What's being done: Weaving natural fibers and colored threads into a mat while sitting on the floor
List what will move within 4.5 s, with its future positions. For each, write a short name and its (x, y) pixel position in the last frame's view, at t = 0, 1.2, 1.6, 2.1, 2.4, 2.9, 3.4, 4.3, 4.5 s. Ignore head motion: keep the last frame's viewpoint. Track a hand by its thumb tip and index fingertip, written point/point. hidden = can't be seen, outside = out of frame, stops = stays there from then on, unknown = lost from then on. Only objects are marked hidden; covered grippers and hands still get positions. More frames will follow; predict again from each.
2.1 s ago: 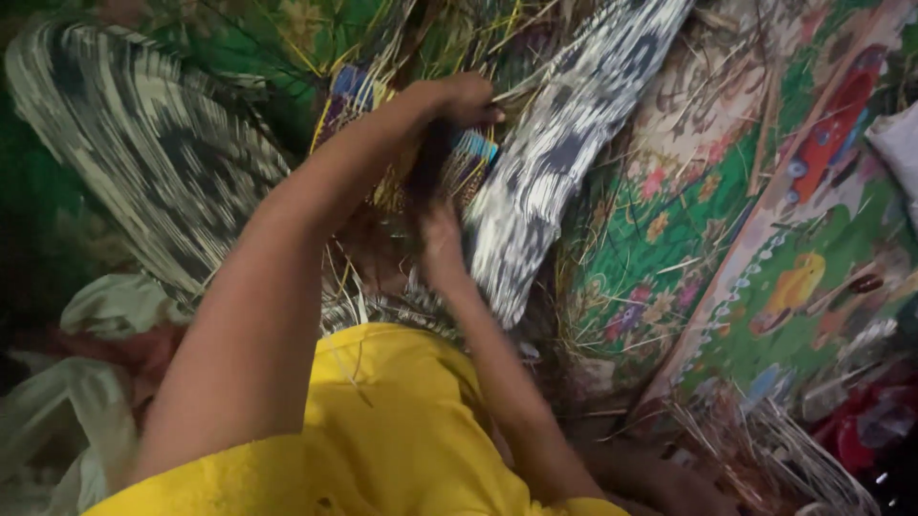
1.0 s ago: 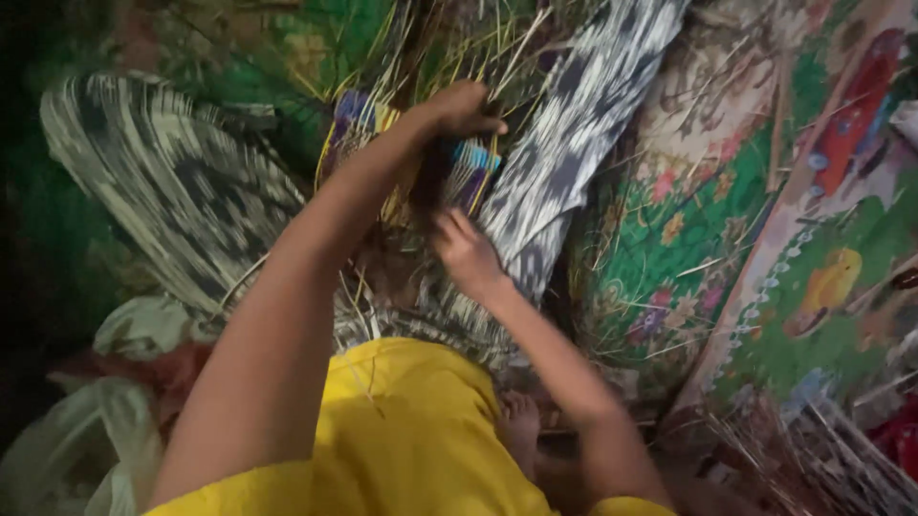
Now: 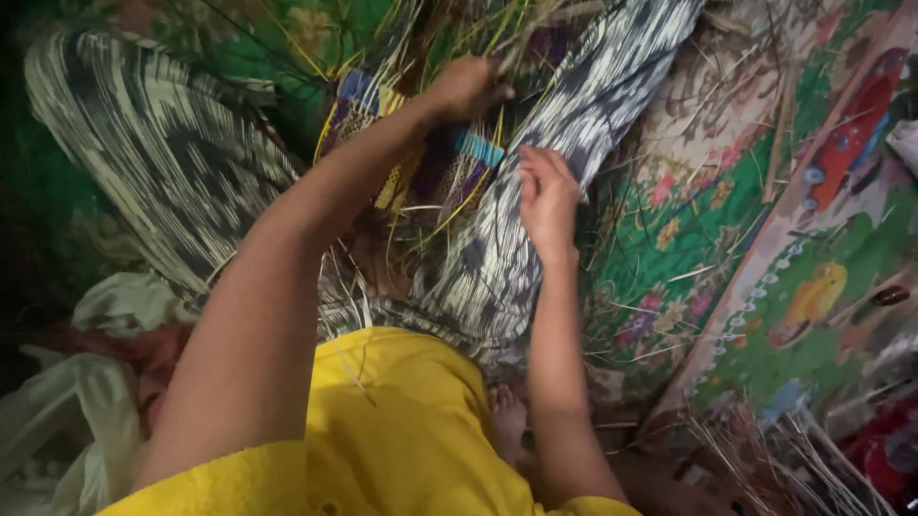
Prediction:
small multicolored striped woven mat with loose fiber ends: (407, 151) (415, 157) (397, 179) (380, 143) (372, 144) (412, 147) (416, 146) (424, 160) (419, 159)
left hand: (505, 95)/(495, 90) (514, 133)/(490, 135) (472, 90)/(503, 50) (427, 245)/(472, 217) (423, 247)/(464, 215) (456, 226)/(417, 178) (428, 179)/(413, 176) (462, 255)/(487, 199) (450, 233)/(481, 196)
right hand: (527, 176)/(520, 163) (488, 197)/(479, 177) (459, 243)/(428, 226) (444, 135)/(429, 90) (390, 127)/(387, 73) (417, 54)/(427, 81) (421, 60)/(413, 67) (447, 101)/(470, 100) (475, 62)/(486, 45)

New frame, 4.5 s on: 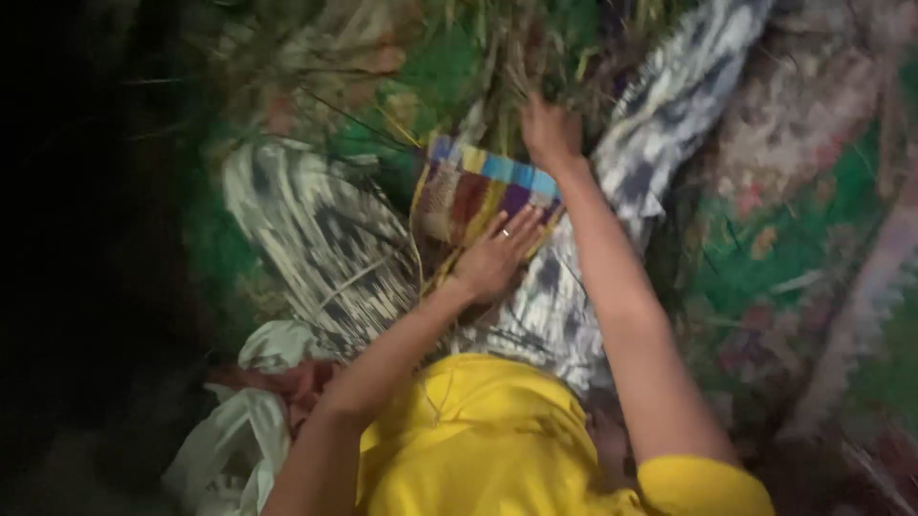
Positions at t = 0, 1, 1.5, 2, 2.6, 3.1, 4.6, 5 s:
left hand: (516, 261)/(541, 224) (476, 225)/(467, 189) (476, 222)/(468, 187) (476, 221)/(468, 188) (475, 224)/(463, 194) (490, 245)/(466, 195) (419, 172)/(421, 177) (432, 172)/(437, 163)
right hand: (525, 112)/(533, 96) (453, 141)/(429, 153) (414, 149)/(407, 163) (432, 107)/(425, 59) (421, 152)/(425, 148) (526, 170)/(522, 168) (566, 220)/(570, 220) (566, 214)/(569, 216)

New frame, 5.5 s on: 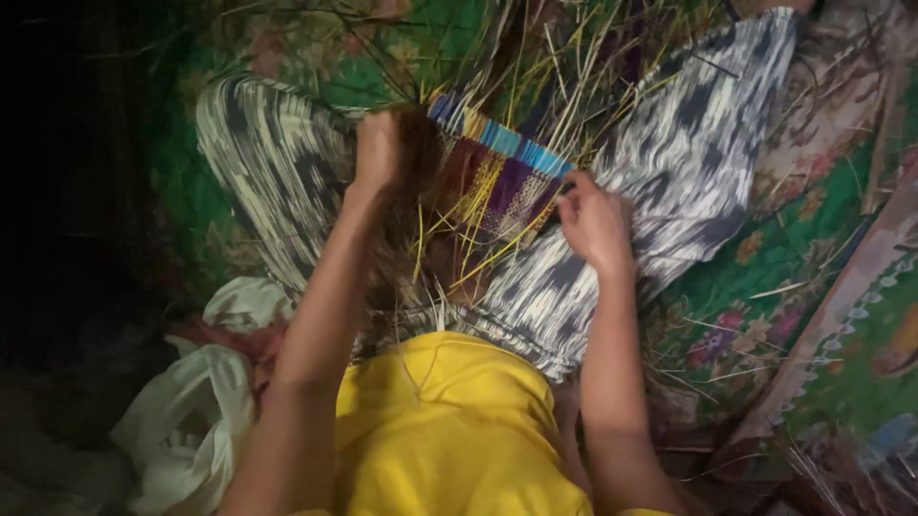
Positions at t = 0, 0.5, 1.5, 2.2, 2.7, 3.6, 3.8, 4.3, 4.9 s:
left hand: (403, 129)/(417, 130) (410, 128)/(425, 126) (421, 129)/(421, 123) (426, 134)/(416, 121) (430, 121)/(416, 133) (428, 120)/(429, 114) (432, 120)/(436, 111) (431, 112)/(424, 98) (434, 126)/(433, 122)
right hand: (560, 200)/(565, 185) (444, 132)/(447, 151) (573, 192)/(569, 191) (568, 200)/(569, 185) (574, 196)/(569, 177) (538, 152)/(551, 161) (586, 140)/(599, 124) (460, 99)/(473, 88) (459, 117)/(464, 103)

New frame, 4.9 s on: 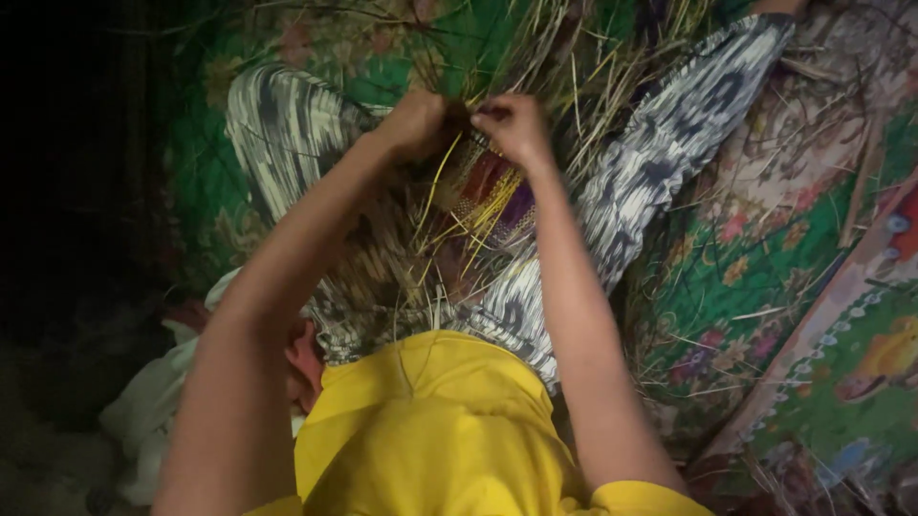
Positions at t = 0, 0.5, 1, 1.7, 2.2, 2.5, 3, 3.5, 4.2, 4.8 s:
small multicolored striped woven mat with loose fiber ends: (502, 186) (508, 187) (514, 191) (509, 193) (513, 192) (513, 190) (506, 193) (516, 191) (513, 190) (527, 190)
left hand: (452, 131)/(452, 127) (454, 128)/(468, 120) (451, 125)/(460, 119) (454, 125)/(459, 116) (449, 134)/(462, 115) (457, 128)/(467, 128) (457, 127)/(452, 120) (450, 121)/(448, 119) (467, 129)/(477, 117) (459, 124)/(467, 116)
right hand: (477, 124)/(483, 111) (467, 133)/(475, 134) (470, 136)/(478, 124) (479, 135)/(484, 136) (492, 146)/(513, 119) (492, 145)/(492, 145) (500, 142)/(491, 137) (474, 156)/(470, 150) (504, 115)/(512, 106) (460, 187)/(458, 174)

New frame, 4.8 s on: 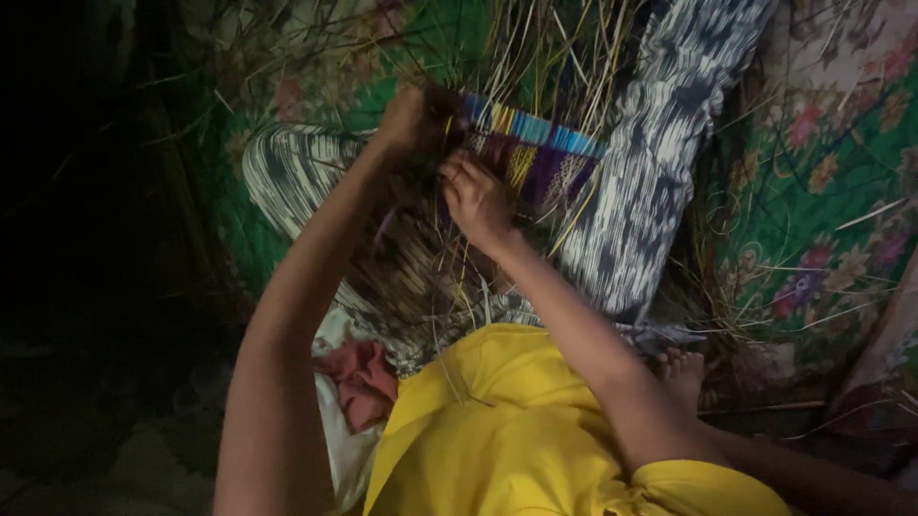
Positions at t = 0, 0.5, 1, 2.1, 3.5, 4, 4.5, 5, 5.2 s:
left hand: (438, 122)/(445, 110) (447, 130)/(427, 126) (454, 125)/(421, 131) (443, 115)/(446, 104) (458, 128)/(454, 91) (445, 124)/(457, 96) (446, 119)/(456, 92) (458, 132)/(466, 101) (458, 127)/(462, 100)
right hand: (450, 181)/(443, 169) (483, 139)/(481, 125) (503, 142)/(492, 137) (464, 147)/(470, 156) (450, 34)/outside (461, 98)/(468, 92) (442, 173)/(432, 173) (485, 173)/(477, 177) (470, 167)/(468, 162)

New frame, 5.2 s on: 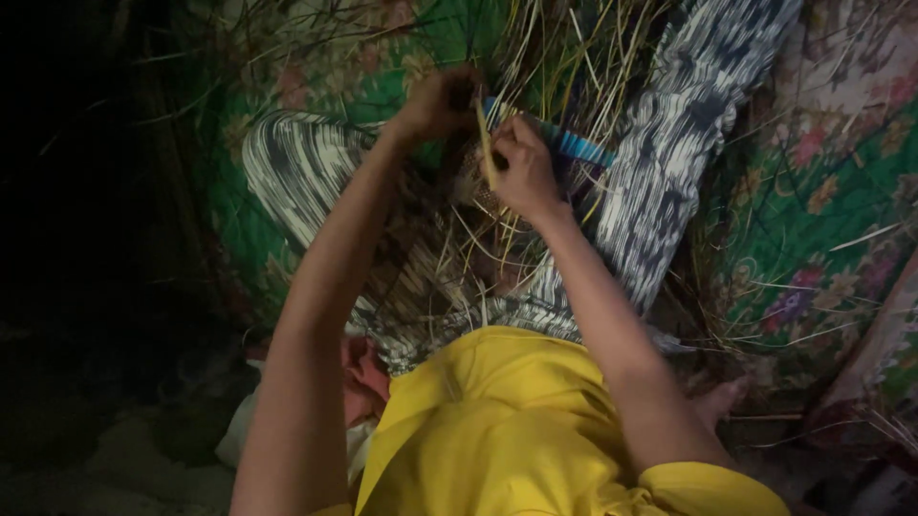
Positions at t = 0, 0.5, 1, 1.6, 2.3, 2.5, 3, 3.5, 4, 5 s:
left hand: (474, 118)/(480, 91) (475, 116)/(484, 86) (476, 128)/(483, 74) (478, 120)/(488, 93) (487, 127)/(481, 116) (480, 129)/(475, 115) (482, 133)/(477, 115) (482, 131)/(478, 120) (482, 125)/(478, 96) (486, 128)/(487, 81)
right hand: (486, 160)/(484, 155) (486, 126)/(478, 121) (497, 66)/(506, 58) (518, 69)/(518, 64) (455, 189)/(451, 184) (458, 203)/(450, 201) (508, 148)/(512, 135) (529, 160)/(515, 146) (527, 137)/(531, 133) (523, 23)/(514, 33)

